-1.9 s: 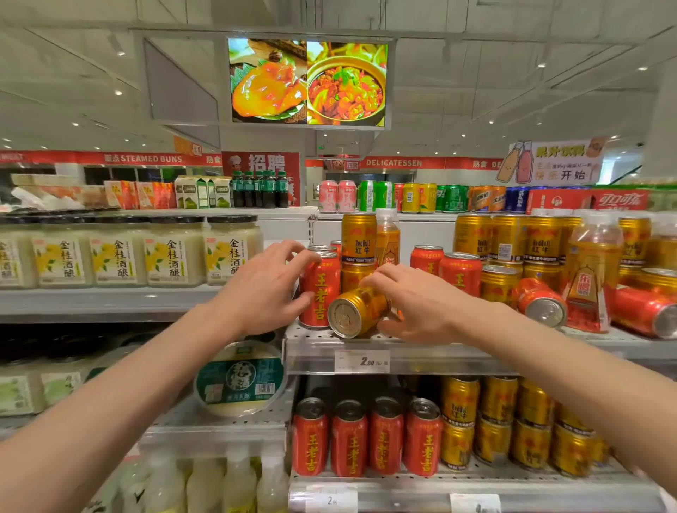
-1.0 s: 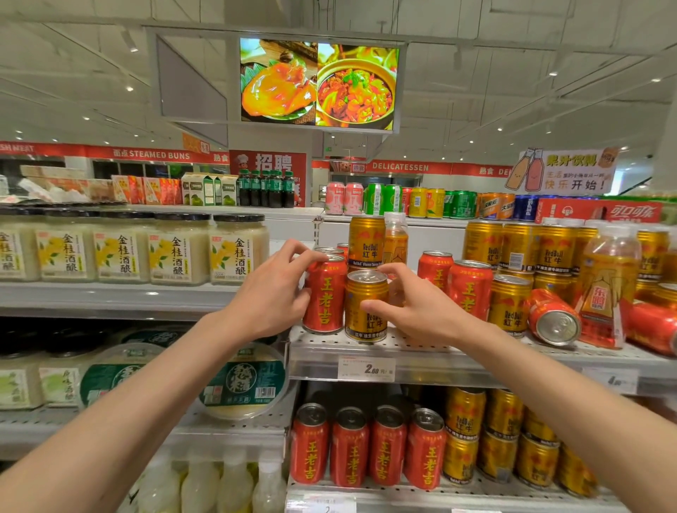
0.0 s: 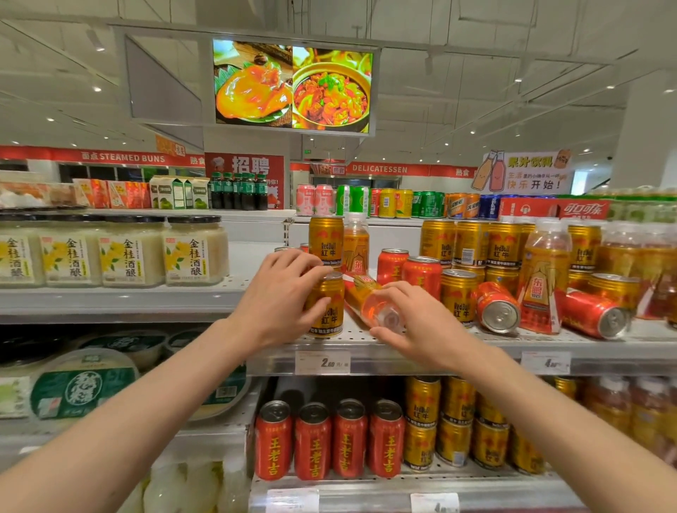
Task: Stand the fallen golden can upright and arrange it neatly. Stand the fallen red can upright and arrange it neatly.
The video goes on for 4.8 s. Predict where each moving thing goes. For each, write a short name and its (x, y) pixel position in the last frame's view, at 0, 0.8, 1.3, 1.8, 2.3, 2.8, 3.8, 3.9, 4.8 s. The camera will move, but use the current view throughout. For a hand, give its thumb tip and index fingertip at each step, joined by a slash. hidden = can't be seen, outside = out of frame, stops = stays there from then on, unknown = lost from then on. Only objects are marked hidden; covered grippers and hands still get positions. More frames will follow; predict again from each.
amber energy drink bottle: (370, 301) (380, 274) (368, 271) (361, 272) stops
red herbal tea can: (495, 307) (495, 307) (495, 307) (495, 307) (495, 307) (495, 307) (495, 307) (495, 307) (502, 294)
left hand: (332, 298)/(331, 269) (335, 297)/(334, 273) (334, 297)/(334, 273) (332, 299)/(334, 273) (328, 311)/(328, 271) (300, 447)/(303, 414) (473, 392)/(469, 366) (477, 373)/(472, 346) (451, 304)/(456, 273)
right hand: (367, 327)/(370, 289) (382, 245)/(399, 212) (357, 243)/(384, 203) (357, 286)/(379, 239) (370, 323)/(379, 293) (406, 477)/(406, 456) (556, 384)/(547, 371) (551, 365)/(541, 351) (511, 314)/(499, 269)

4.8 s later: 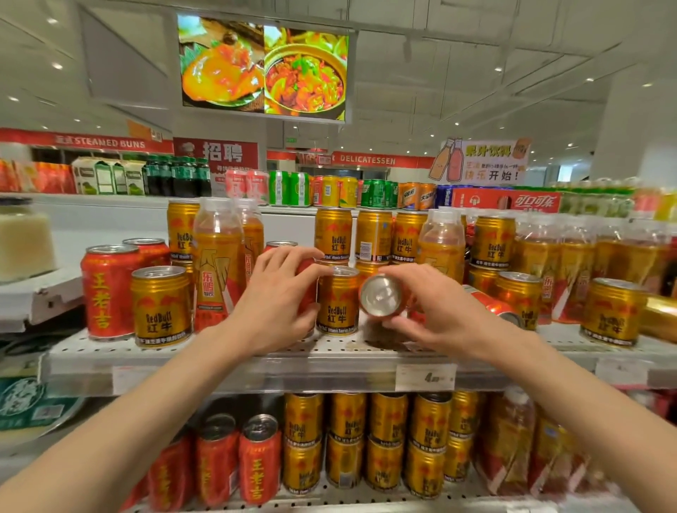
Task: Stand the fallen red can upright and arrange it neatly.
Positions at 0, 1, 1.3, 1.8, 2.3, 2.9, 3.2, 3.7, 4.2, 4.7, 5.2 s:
red herbal tea can: (493, 308) (493, 308) (493, 308) (493, 308) (493, 308) (493, 308) (489, 320) (493, 298) (478, 297) (484, 297) (484, 297)
left hand: (321, 307)/(331, 270) (330, 307)/(329, 267) (330, 301)/(330, 261) (318, 423)/(315, 390) (438, 432)/(434, 405) (457, 345)/(447, 314) (456, 322)/(433, 302) (453, 325)/(426, 281) (456, 325)/(429, 278) (481, 359)/(462, 324) (522, 480)/(507, 453)
right hand: (384, 320)/(376, 266) (373, 275)/(391, 242) (387, 301)/(400, 263) (449, 461)/(446, 435) (546, 435)/(537, 419) (554, 357)/(539, 320) (486, 352)/(494, 295) (505, 286)/(505, 258) (484, 288)/(487, 248) (570, 333)/(559, 305) (639, 507)/(625, 491)

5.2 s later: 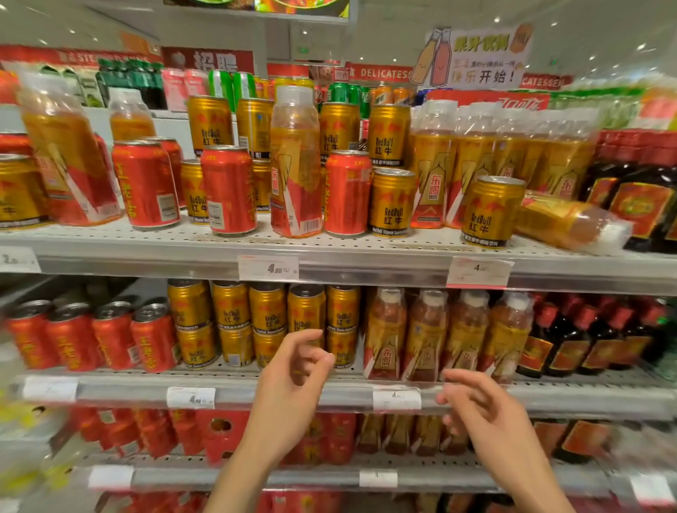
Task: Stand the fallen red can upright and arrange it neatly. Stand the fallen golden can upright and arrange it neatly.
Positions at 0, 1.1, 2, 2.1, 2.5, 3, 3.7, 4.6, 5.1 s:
amber energy drink bottle: (569, 223) (560, 221) (552, 183) (541, 182) (545, 183) (567, 183) stops
gold Red Bull can: (492, 212) (492, 212) (492, 212) (492, 212) (492, 212) (492, 212) (491, 213) (449, 217) (310, 214)
left hand: (332, 357)/(326, 335) (517, 221)/(497, 177) (516, 213)/(494, 162) (516, 212)/(494, 161) (510, 213)/(493, 161) (502, 204)/(489, 160) (476, 226)/(465, 202) (471, 233)/(451, 192) (313, 222)/(296, 170)
right hand: (446, 386)/(443, 374) (595, 238)/(602, 212) (583, 134)/(609, 102) (568, 133)/(584, 104) (551, 193)/(588, 145) (580, 197)/(604, 160) (518, 193)/(518, 174) (494, 193)/(493, 192) (325, 178)/(337, 179)

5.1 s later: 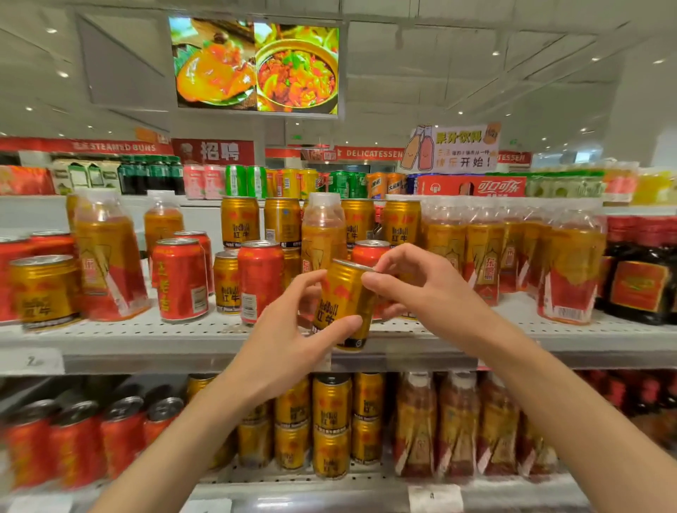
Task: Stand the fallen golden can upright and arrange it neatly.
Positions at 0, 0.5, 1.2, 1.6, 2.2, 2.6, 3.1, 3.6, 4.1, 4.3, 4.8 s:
gold Red Bull can: (345, 305) (274, 287) (258, 293) (312, 298) (321, 289) stops
amber energy drink bottle: (324, 249) (324, 249) (319, 263) (387, 272) (400, 273) (408, 276) (521, 262) (514, 265) (520, 263) (527, 262) (527, 263)
left hand: (358, 319)/(335, 267) (283, 302)/(249, 251) (267, 307)/(233, 260) (327, 310)/(294, 264) (323, 307)/(293, 258) (397, 311)/(384, 268) (520, 284)/(501, 257) (518, 298)/(491, 268) (538, 295)/(499, 265) (549, 298)/(504, 263) (465, 313)/(460, 293)
right hand: (366, 276)/(374, 274) (325, 237)/(340, 211) (298, 256)/(332, 198) (372, 257)/(402, 205) (390, 261)/(416, 209) (406, 269)/(429, 218) (535, 251)/(542, 205) (556, 257)/(553, 236) (580, 289)/(604, 250) (583, 290)/(604, 250) (584, 313)/(588, 299)

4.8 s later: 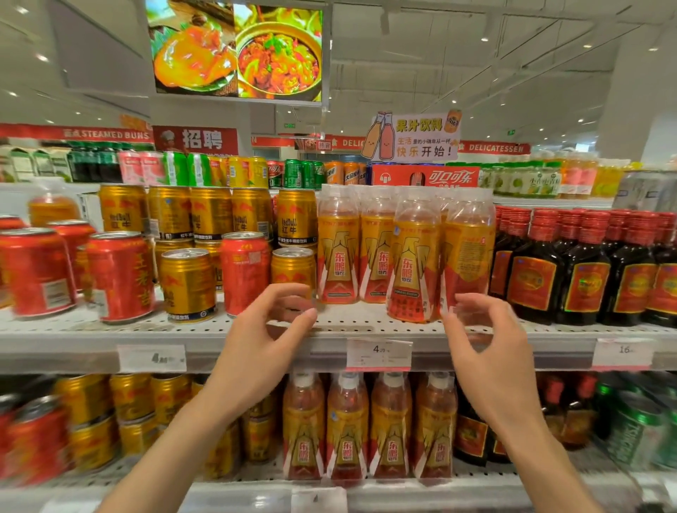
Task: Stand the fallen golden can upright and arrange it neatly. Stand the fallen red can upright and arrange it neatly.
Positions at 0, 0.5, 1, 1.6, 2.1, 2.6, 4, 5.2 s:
red herbal tea can: (245, 273) (245, 273) (251, 275) (211, 318) (137, 309) outside outside outside
left hand: (315, 311)/(314, 290) (167, 287)/(168, 265) (159, 299)/(162, 267) (139, 354)/(153, 301) (55, 342)/(65, 294) outside outside outside
right hand: (446, 313)/(454, 297) (260, 287)/(264, 287) (211, 251)/(245, 246) (183, 278)/(213, 303) (102, 265)/(145, 287) outside outside outside/(6, 249)

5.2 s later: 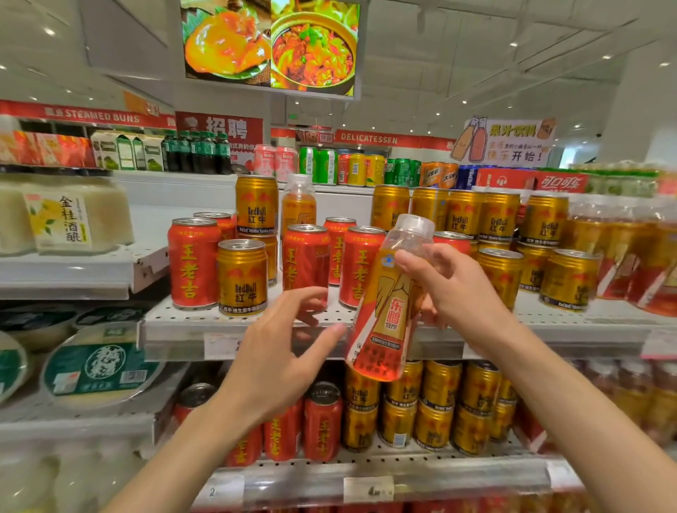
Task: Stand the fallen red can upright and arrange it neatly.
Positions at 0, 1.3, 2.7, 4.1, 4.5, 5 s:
amber energy drink bottle: (391, 298) outside (662, 262) hidden hidden hidden
red herbal tea can: (453, 248) (453, 248) (453, 248) (444, 273) (456, 274) (424, 285)
left hand: (343, 326)/(333, 289) (626, 284)/(602, 250) (594, 284)/(570, 246) (383, 301)/(380, 278) (383, 300)/(378, 279) (340, 300)/(338, 271)
right hand: (403, 250)/(410, 248) outside outside (456, 251)/(467, 231) (460, 250)/(486, 252) (435, 248)/(464, 256)

